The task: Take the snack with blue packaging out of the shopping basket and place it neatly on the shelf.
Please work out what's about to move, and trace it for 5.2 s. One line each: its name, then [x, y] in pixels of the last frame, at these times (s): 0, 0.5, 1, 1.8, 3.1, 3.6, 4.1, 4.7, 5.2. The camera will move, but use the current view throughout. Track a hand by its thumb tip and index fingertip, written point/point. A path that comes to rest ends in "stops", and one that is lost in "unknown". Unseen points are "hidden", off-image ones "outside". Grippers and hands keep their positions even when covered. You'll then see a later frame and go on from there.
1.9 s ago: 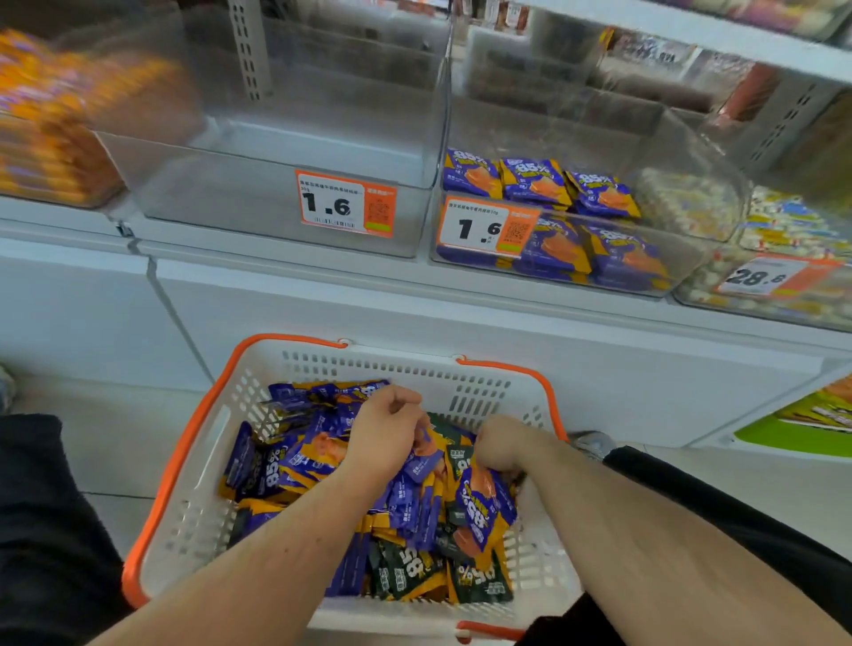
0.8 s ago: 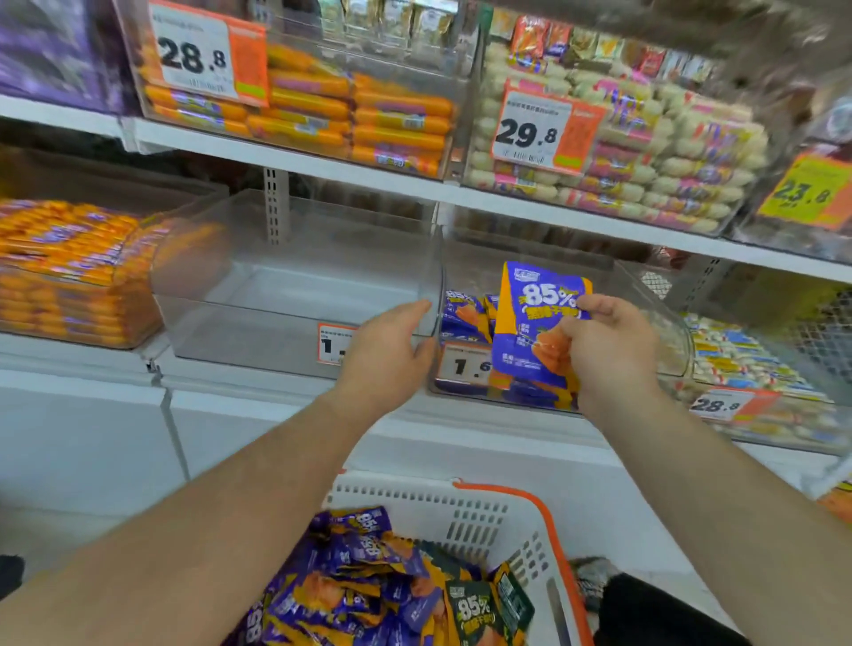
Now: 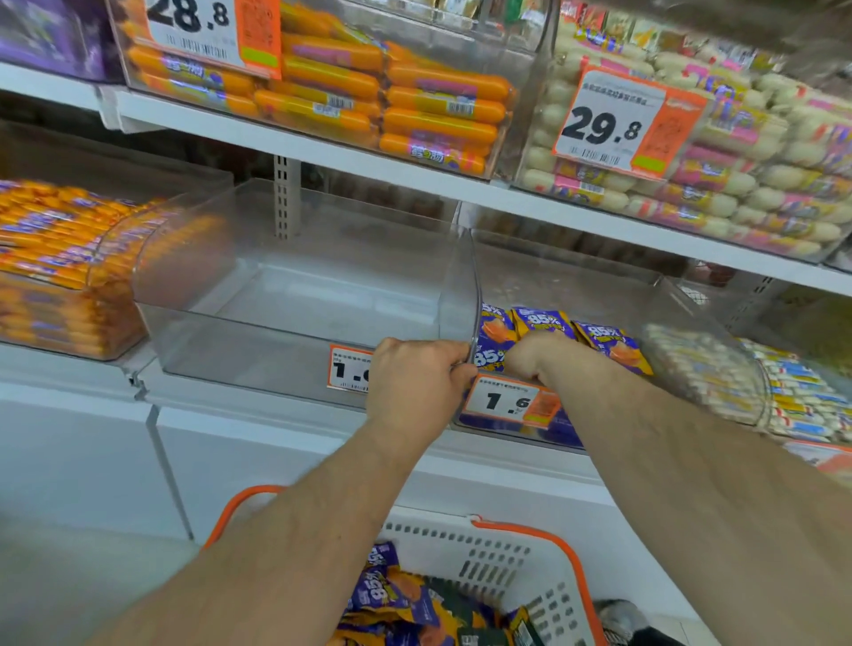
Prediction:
blue 85% snack packet: hidden hidden [363, 598] [380, 604] [576, 328] [550, 367] [553, 375] hidden hidden
blue 85% snack packet: hidden hidden hidden hidden hidden hidden hidden [390, 617] [358, 605]
left hand: [480, 359]/[461, 362] [457, 380]/[467, 345] [329, 568]/[339, 555] [374, 565]/[385, 575] [465, 406]/[487, 344] [464, 402]/[485, 346] [467, 405]/[484, 347] [360, 600]/[355, 532] [324, 631]/[322, 580]
right hand: [505, 356]/[508, 347] [525, 325]/[546, 313] [406, 566]/[406, 555] [392, 623]/[394, 614] [552, 318]/[584, 302] [525, 389]/[558, 390] [536, 372]/[558, 387] [442, 539]/[444, 548] outside/[397, 638]

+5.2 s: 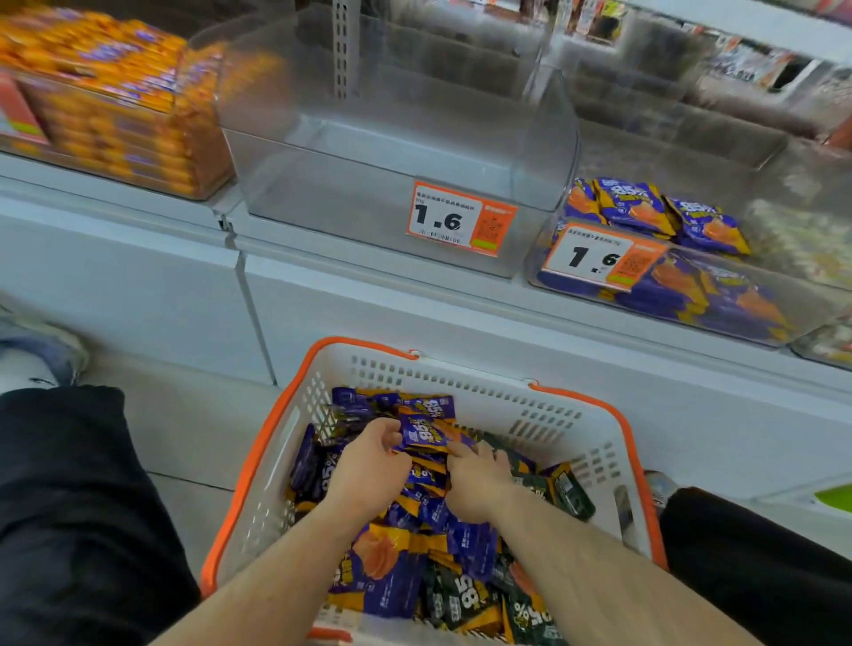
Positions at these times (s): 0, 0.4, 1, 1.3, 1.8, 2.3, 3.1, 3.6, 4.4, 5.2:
blue 85% snack packet: [426, 436] [443, 446] [514, 351] [601, 304] [787, 176] [712, 252] [722, 256] [729, 258] stops
blue 85% snack packet: hidden hidden hidden hidden hidden hidden hidden [446, 441] [437, 445] [551, 351]
left hand: [400, 449]/[395, 413] [437, 429]/[440, 443] [510, 376]/[519, 354] [600, 333]/[616, 311] [613, 322]/[638, 254] [612, 318]/[644, 248] [634, 297]/[667, 207] [414, 419]/[427, 391] [435, 428]/[429, 437] [504, 385]/[546, 355]
right hand: [454, 492]/[454, 469] [454, 459]/[457, 454] [490, 404]/[521, 334] [562, 360]/[607, 286] [741, 176]/[822, 137] [702, 271]/[721, 274] [725, 222]/[719, 213] [481, 429]/[486, 445] [455, 432]/[456, 427] [502, 409]/[560, 345]

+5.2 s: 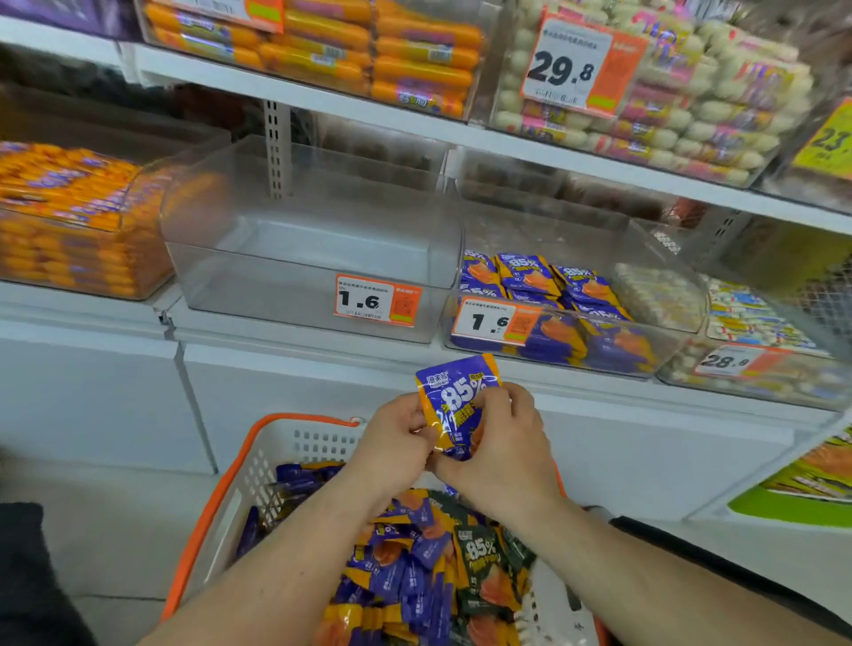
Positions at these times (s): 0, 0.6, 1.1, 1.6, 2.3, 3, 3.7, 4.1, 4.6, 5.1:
blue 85% snack packet: [459, 402] [532, 241] [474, 249] [472, 257] [477, 263] stops
blue 85% snack packet: hidden hidden hidden hidden [390, 498] [390, 498] [371, 469] [427, 400] [539, 278] [522, 259]
left hand: [426, 437]/[458, 406] [471, 257]/[451, 226] [468, 260]/[460, 223] [469, 261]/[459, 223] [458, 267]/[464, 247] [350, 482]/[356, 473] [379, 501]/[378, 493] [425, 446]/[429, 409] [515, 285]/[517, 283] [466, 260]/[463, 211]
right hand: [425, 459]/[469, 397] [511, 264]/[544, 248] [455, 250]/[476, 263] [455, 264]/[460, 259] [489, 254]/[478, 268] [425, 555]/[425, 525] [380, 516]/[397, 524] [403, 469]/[433, 405] [517, 323]/[543, 290] [512, 260]/[535, 269]

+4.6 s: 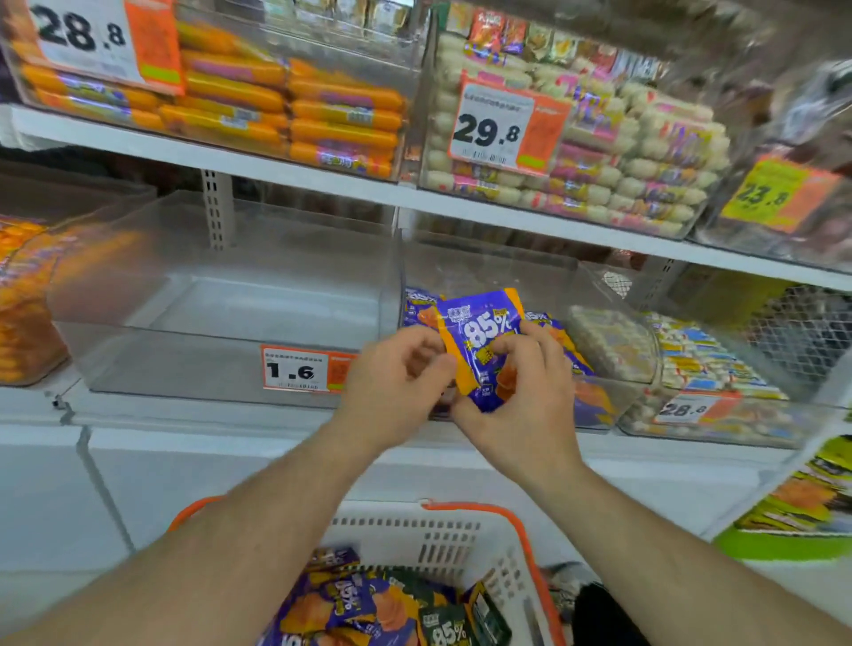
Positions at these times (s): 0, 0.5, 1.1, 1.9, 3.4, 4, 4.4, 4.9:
blue 85% snack packet: [482, 344] [474, 308] [471, 313] [483, 321] stops
blue 85% snack packet: [369, 602] [369, 602] [369, 602] [369, 602] [332, 601] [385, 493] [509, 382] [543, 303]
left hand: [454, 357]/[458, 352] [411, 318]/[406, 266] [418, 316]/[409, 261] [337, 444]/[351, 417] [313, 544]/[310, 537] [369, 467]/[363, 460] [467, 357]/[468, 351] [480, 326]/[464, 304]
right hand: [461, 396]/[489, 355] [464, 312]/[488, 319] [447, 321]/[472, 313] [407, 450]/[407, 450] [366, 599]/[381, 611] [352, 575]/[406, 473] [485, 441]/[519, 380] [525, 310]/[553, 298]

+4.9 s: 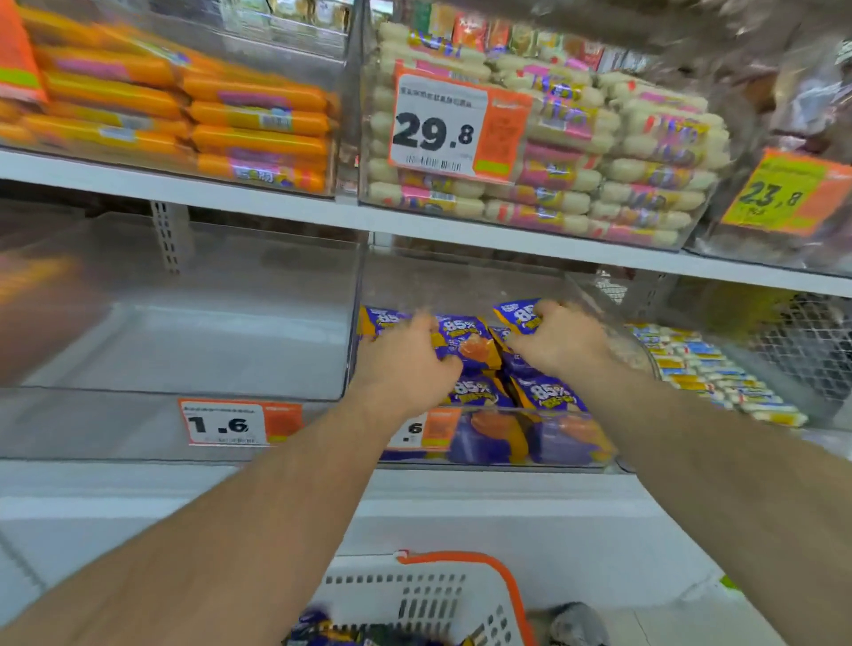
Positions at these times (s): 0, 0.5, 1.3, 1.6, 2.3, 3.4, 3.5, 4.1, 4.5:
blue 85% snack packet: [524, 324] [516, 336] [527, 341] stops
blue 85% snack packet: outside outside outside outside outside outside outside [344, 534] [435, 339]
left hand: [450, 356]/[433, 329] [453, 362]/[435, 343] [400, 469]/[411, 443] [300, 613]/[308, 597] outside outside outside [327, 576]/[342, 519] [341, 431]/[339, 383]
right hand: [505, 332]/[538, 316] [499, 337]/[523, 346] [462, 393]/[465, 377] [374, 572]/[378, 589] outside outside outside [295, 612]/[369, 496] [402, 349]/[455, 306]

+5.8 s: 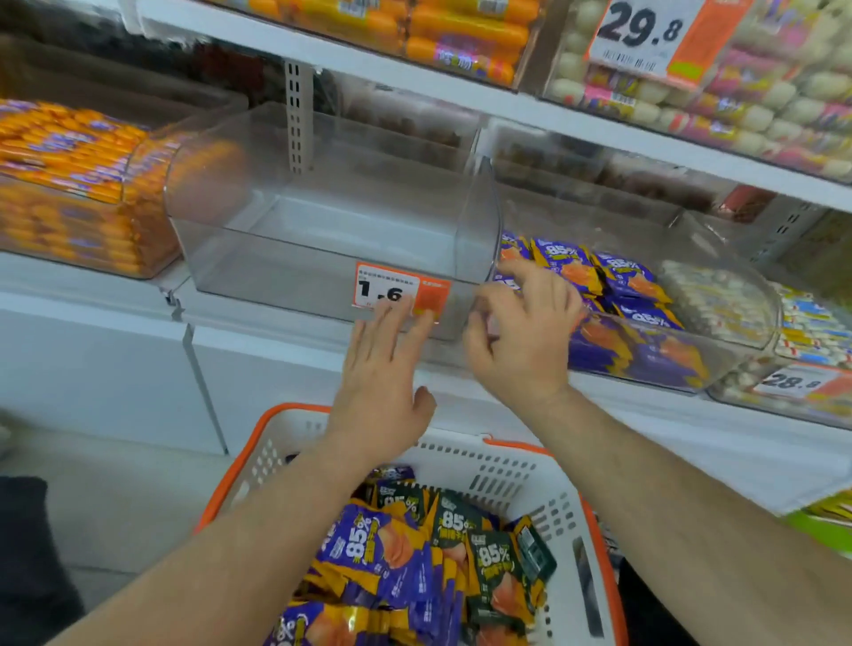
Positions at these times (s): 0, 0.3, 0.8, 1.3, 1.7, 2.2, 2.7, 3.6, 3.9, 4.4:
blue 85% snack packet: [377, 543] [371, 542] [351, 538] [413, 436] [570, 334] [601, 283] [578, 291] stops
left hand: [420, 390]/[423, 311] [335, 500]/[333, 464] [323, 515]/[322, 482] [408, 475]/[423, 451] [536, 376]/[568, 345] [490, 334]/[497, 287] [500, 325]/[508, 272] [499, 345]/[524, 263] [477, 406]/[523, 345] [410, 474]/[426, 438]
right hand: [482, 311]/[484, 298] [397, 504]/[402, 503] [352, 584]/[384, 494] [388, 488]/[443, 409] [514, 391]/[555, 314] [565, 280]/[597, 248] [556, 316]/[573, 323] [598, 267]/[599, 265] [529, 371]/[530, 370] [390, 523]/[395, 524]

